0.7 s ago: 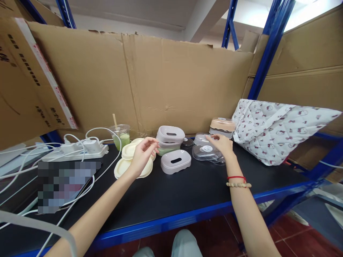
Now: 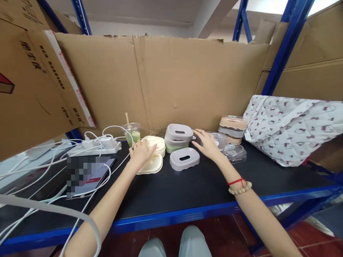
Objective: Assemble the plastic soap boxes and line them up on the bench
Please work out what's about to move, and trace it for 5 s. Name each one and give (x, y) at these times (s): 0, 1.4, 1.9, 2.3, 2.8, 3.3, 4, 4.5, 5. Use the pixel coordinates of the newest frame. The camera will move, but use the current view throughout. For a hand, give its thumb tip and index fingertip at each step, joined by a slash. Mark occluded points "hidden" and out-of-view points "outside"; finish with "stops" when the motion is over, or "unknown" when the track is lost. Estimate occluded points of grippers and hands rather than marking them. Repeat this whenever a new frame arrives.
lilac slotted soap box base: (180, 132) (170, 134) (175, 143) (183, 140) (178, 145) (177, 147) (173, 143) (176, 151) (177, 152)
cream soap box tray: (153, 145) (169, 144) (175, 144) (183, 138) (178, 144) (178, 145) (173, 142) (176, 150) hidden
clear lid with sticker: (217, 143) (217, 143) (217, 143) (217, 143) (217, 143) (217, 143) (212, 144) (198, 128) (177, 146)
left hand: (155, 145)/(147, 143) (163, 144)/(157, 132) (163, 149)/(156, 146) (179, 154)/(162, 130) (172, 139)/(168, 137) (171, 138)/(169, 138) (158, 138)/(164, 135) (164, 137)/(169, 140) (168, 139)/(171, 138)
right hand: (193, 141)/(190, 132) (180, 145)/(175, 140) (184, 137)/(187, 127) (190, 133)/(195, 124) (188, 135)/(188, 129) (186, 136)/(183, 136) (207, 153)/(208, 138) (193, 136)/(196, 121) (182, 144)/(181, 129)

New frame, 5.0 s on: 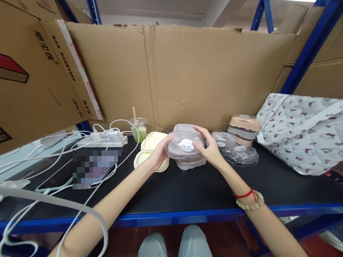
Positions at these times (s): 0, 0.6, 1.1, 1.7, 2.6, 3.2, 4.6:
lilac slotted soap box base: (184, 151) (187, 149) (188, 143) (190, 143) (250, 116) stops
cream soap box tray: (153, 142) (153, 142) (153, 142) (153, 142) (153, 142) (153, 142) (159, 137)
clear lid with sticker: (185, 144) (189, 146) (188, 139) (190, 138) (252, 111) stops
left hand: (176, 136)/(179, 136) (181, 139)/(180, 136) (177, 133)/(178, 131) (169, 130)/(178, 132) (165, 131)/(173, 132) (167, 133)/(173, 134) (147, 128)/(148, 127)
right hand: (191, 142)/(190, 126) (199, 132)/(195, 131) (195, 138)/(193, 126) (189, 154)/(194, 129) (249, 115)/(255, 111) (215, 142)/(215, 131) (186, 134)/(188, 128)

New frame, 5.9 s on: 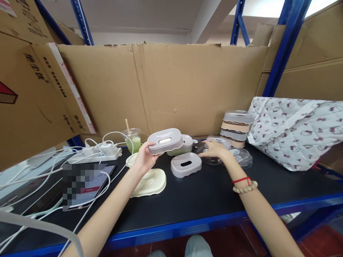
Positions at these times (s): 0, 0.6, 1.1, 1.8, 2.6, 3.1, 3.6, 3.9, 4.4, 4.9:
lilac slotted soap box base: (165, 141) (166, 148) (172, 159) (167, 148) (167, 147) (172, 145) (174, 150) (192, 133) (220, 138) (219, 139)
cream soap box tray: (165, 141) (168, 148) hidden hidden hidden hidden hidden hidden hidden hidden
clear lid with sticker: (210, 155) (206, 141) (173, 150) (167, 142) (167, 150) (172, 145) (174, 146) (192, 130) (220, 135) (220, 134)
clear lid with sticker: (240, 156) (240, 156) (240, 156) (240, 156) (240, 156) (240, 156) (240, 156) (240, 156) (240, 156) (231, 154)
left hand: (156, 144)/(156, 138) (155, 142)/(159, 141) (164, 142)/(172, 144) (160, 141)/(164, 138) (171, 149)/(161, 134) (163, 140)/(162, 136) (160, 138)/(164, 140) (154, 138)/(162, 137) (159, 142)/(166, 142) (171, 150)/(171, 147)
right hand: (197, 155)/(199, 142) (201, 150)/(204, 132) (181, 158)/(173, 142) (179, 140)/(178, 132) (182, 142)/(182, 134) (181, 144)/(179, 130) (176, 169)/(171, 138) (188, 146)/(191, 125) (219, 141)/(223, 131) unknown

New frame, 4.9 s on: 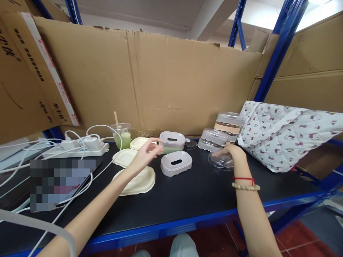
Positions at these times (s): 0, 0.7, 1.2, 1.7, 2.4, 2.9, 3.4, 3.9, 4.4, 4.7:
lilac slotted soap box base: (176, 163) (176, 163) (176, 163) (171, 165) (165, 157) (163, 149) (160, 147) (163, 154) (172, 156) (172, 157)
cream soap box tray: (124, 158) (124, 158) (139, 161) (141, 162) (147, 161) (162, 149) (159, 148) (161, 154) (170, 153) (170, 154)
clear lid with sticker: (219, 155) (206, 148) (194, 157) (194, 157) (194, 157) (194, 157) (197, 154) (193, 133) (172, 150) (172, 151)
left hand: (163, 148)/(163, 144) (159, 157)/(154, 150) (144, 151)/(136, 151) (147, 160)/(133, 149) (153, 147)/(154, 146) (161, 146)/(158, 142) (155, 143)/(155, 142) (155, 141)/(158, 144) (159, 140)/(170, 142) (166, 145)/(169, 142)

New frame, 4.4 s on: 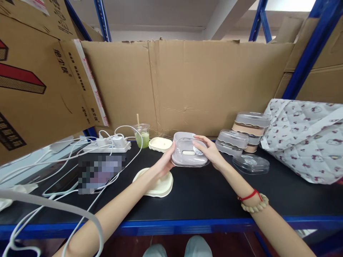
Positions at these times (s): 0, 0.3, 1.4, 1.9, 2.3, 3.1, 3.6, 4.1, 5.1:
lilac slotted soap box base: (190, 156) (190, 156) (231, 129) (235, 132) stops
cream soap box tray: (154, 182) (154, 182) (154, 182) (154, 182) (154, 182) (166, 177) (171, 168) (167, 145) (165, 133)
clear lid with sticker: (191, 149) (191, 151) (232, 123) (235, 127) stops
clear lid with sticker: (251, 163) (251, 163) (251, 163) (251, 163) (229, 163) (192, 161) (196, 162) (189, 160) (198, 161)
left hand: (176, 140)/(186, 142) (182, 145)/(185, 142) (171, 141)/(178, 144) (175, 145)/(181, 146) (176, 145)/(181, 146) (175, 177)/(163, 170) (180, 162)/(170, 164) (170, 143)/(169, 141) (164, 137)/(164, 130)
right hand: (192, 143)/(193, 139) (191, 142)/(194, 136) (238, 123)/(245, 121) (241, 134)/(250, 131) unknown

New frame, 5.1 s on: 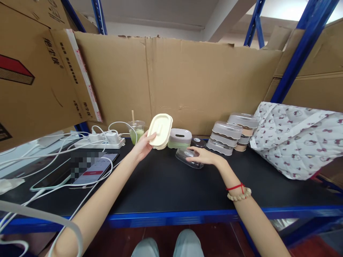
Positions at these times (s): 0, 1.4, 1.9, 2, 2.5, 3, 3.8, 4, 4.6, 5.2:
lilac slotted soap box base: (180, 136) (180, 136) (180, 136) (180, 136) (180, 136) (180, 135) (163, 141) (168, 142) (171, 146) (164, 163)
cream soap box tray: (160, 130) (161, 132) (161, 132) (163, 132) (158, 129) (159, 131) (164, 141) (170, 141) (173, 145) (165, 162)
clear lid with sticker: (190, 157) (188, 158) (201, 151) (208, 157) (216, 160) stops
clear lid with sticker: (190, 160) (187, 161) (182, 167) (182, 167) (182, 167) (189, 163) (189, 163) (189, 163) (189, 163) (192, 161)
left hand: (158, 134)/(158, 127) (157, 132)/(158, 128) (157, 134)/(158, 127) (159, 136)/(159, 127) (154, 130)/(154, 124) (153, 132)/(155, 125) (156, 129)/(163, 134) (160, 135)/(164, 134) (168, 137)/(166, 134) (167, 152)/(163, 153)
right hand: (185, 161)/(185, 150) (185, 161)/(184, 149) (197, 159)/(196, 145) (204, 163)/(202, 149) (174, 168)/(176, 150) (185, 147)/(179, 138) (173, 151)/(170, 151) (176, 139)/(180, 128) (180, 133)/(178, 135) (183, 169)/(184, 153)

